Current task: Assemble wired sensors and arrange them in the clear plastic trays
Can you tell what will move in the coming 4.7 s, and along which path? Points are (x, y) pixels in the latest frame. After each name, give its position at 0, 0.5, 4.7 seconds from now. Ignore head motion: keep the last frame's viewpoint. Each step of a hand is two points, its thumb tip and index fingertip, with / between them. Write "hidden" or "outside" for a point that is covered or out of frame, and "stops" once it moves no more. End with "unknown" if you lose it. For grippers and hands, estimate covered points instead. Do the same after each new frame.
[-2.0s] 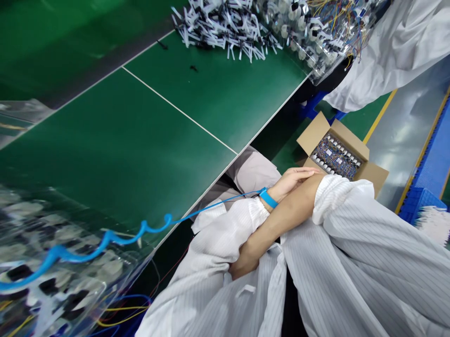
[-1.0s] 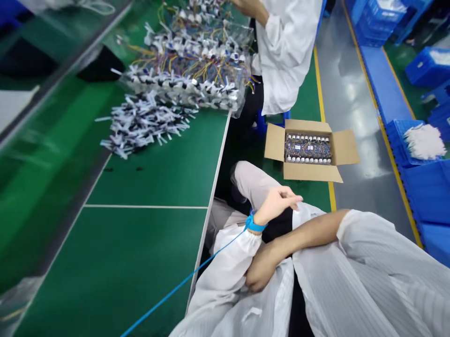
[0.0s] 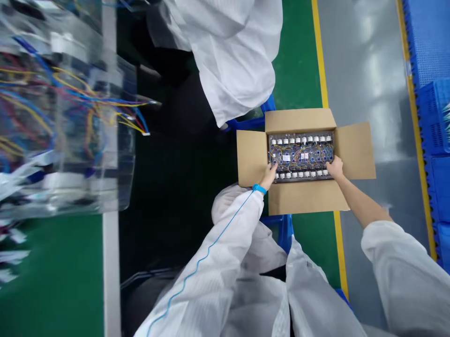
left hand: (278, 164)/(276, 162) (282, 175)/(274, 167) (282, 156)/(279, 154)
right hand: (327, 161)/(332, 155) (305, 157)/(304, 156) (327, 151)/(330, 155)

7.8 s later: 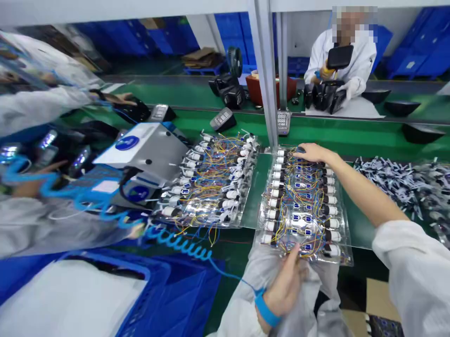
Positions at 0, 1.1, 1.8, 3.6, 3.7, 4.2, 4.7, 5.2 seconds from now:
clear plastic tray of wired sensors: (304, 204) (302, 200) (296, 195) stops
black connector with white tubes: hidden hidden (390, 217) (338, 273) (338, 273) (345, 277) (342, 277) (355, 280)
white and black wired cylindrical sensor: hidden hidden hidden (319, 257) (319, 258) (321, 258) (320, 259) (328, 262)
left hand: (297, 245)/(306, 244) (338, 290)/(343, 279) (328, 268)/(335, 270) (325, 263)/(328, 249) (324, 265)/(329, 252) (326, 267)/(329, 245) (326, 266)/(327, 246) (336, 273)/(339, 264)
right hand: (296, 155)/(300, 146) (386, 237)/(382, 234) (382, 214)/(385, 219) (322, 262)/(325, 265) (323, 263)/(325, 265) (331, 271)/(333, 270) (331, 272)/(329, 271) (340, 268)/(343, 273)

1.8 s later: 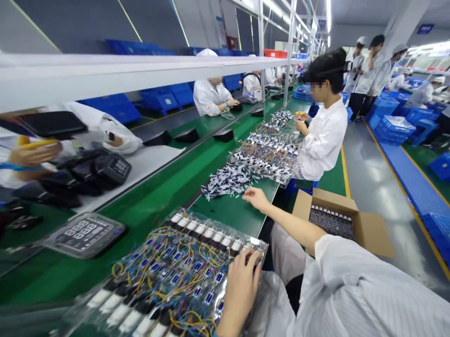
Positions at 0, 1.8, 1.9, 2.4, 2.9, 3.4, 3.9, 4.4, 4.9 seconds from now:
black connector with white tubes: (244, 195) (262, 255) (263, 254) (263, 252) (263, 253) (263, 246) (265, 250) (261, 251) (259, 245)
white and black wired cylindrical sensor: hidden (252, 267) (253, 266) (254, 264) (254, 266) (255, 260) (256, 261) (255, 263) (254, 258)
left hand: (257, 263)/(261, 256) (255, 264)/(249, 253) (256, 265)/(251, 254) (257, 263)/(247, 251) (257, 264)/(247, 254) (260, 258)/(256, 252) (262, 260)/(256, 252) (261, 260)/(257, 253) (251, 256)/(249, 245)
right hand: (241, 197)/(245, 197) (254, 266)/(256, 264) (255, 265)/(256, 264) (259, 261)/(258, 260) (261, 261)/(259, 263) (256, 254)/(260, 252) (256, 256)/(263, 254) (255, 260)/(264, 253) (263, 233)/(253, 221)

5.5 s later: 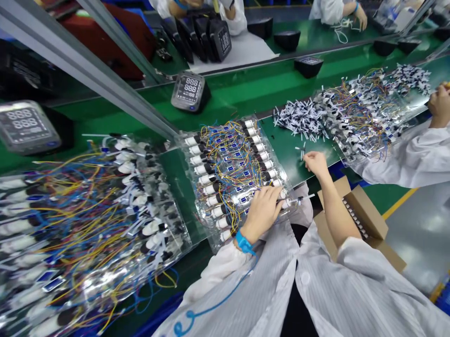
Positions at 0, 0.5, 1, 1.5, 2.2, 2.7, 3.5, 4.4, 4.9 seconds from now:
black connector with white tubes: (302, 153) (294, 155) (297, 189) (295, 193) (293, 194) (293, 194) (299, 192) (299, 192) hidden
black connector with white tubes: hidden hidden hidden hidden hidden hidden hidden (311, 163) (288, 183)
left hand: (283, 201)/(284, 189) (283, 202)/(285, 190) (285, 198)/(284, 189) (285, 197)/(283, 189) (286, 197)/(286, 190) (286, 197)/(284, 193) (279, 191)/(281, 186) stops
right hand: (302, 154)/(304, 160) (299, 154)/(297, 156) (290, 192)/(294, 190) (287, 190)/(293, 193) (286, 194)/(289, 195) (287, 195)/(291, 196) (310, 155)/(309, 157) (298, 166)/(303, 166) (281, 186)/(283, 184)

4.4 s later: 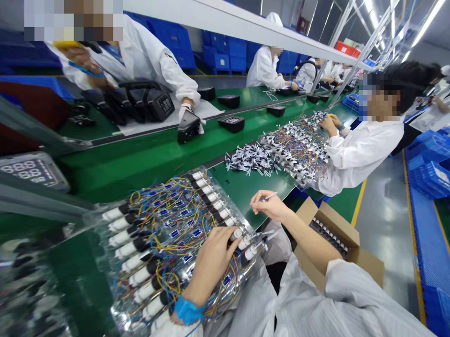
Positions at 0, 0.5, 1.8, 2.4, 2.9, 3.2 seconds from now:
black connector with white tubes: (263, 199) (246, 227) (247, 230) (244, 231) (249, 225) (246, 224)
right hand: (250, 207)/(257, 204) (239, 234)/(241, 230) (239, 238)/(241, 234) (246, 234)/(240, 236) (243, 229)/(245, 228) (245, 229)/(242, 230)

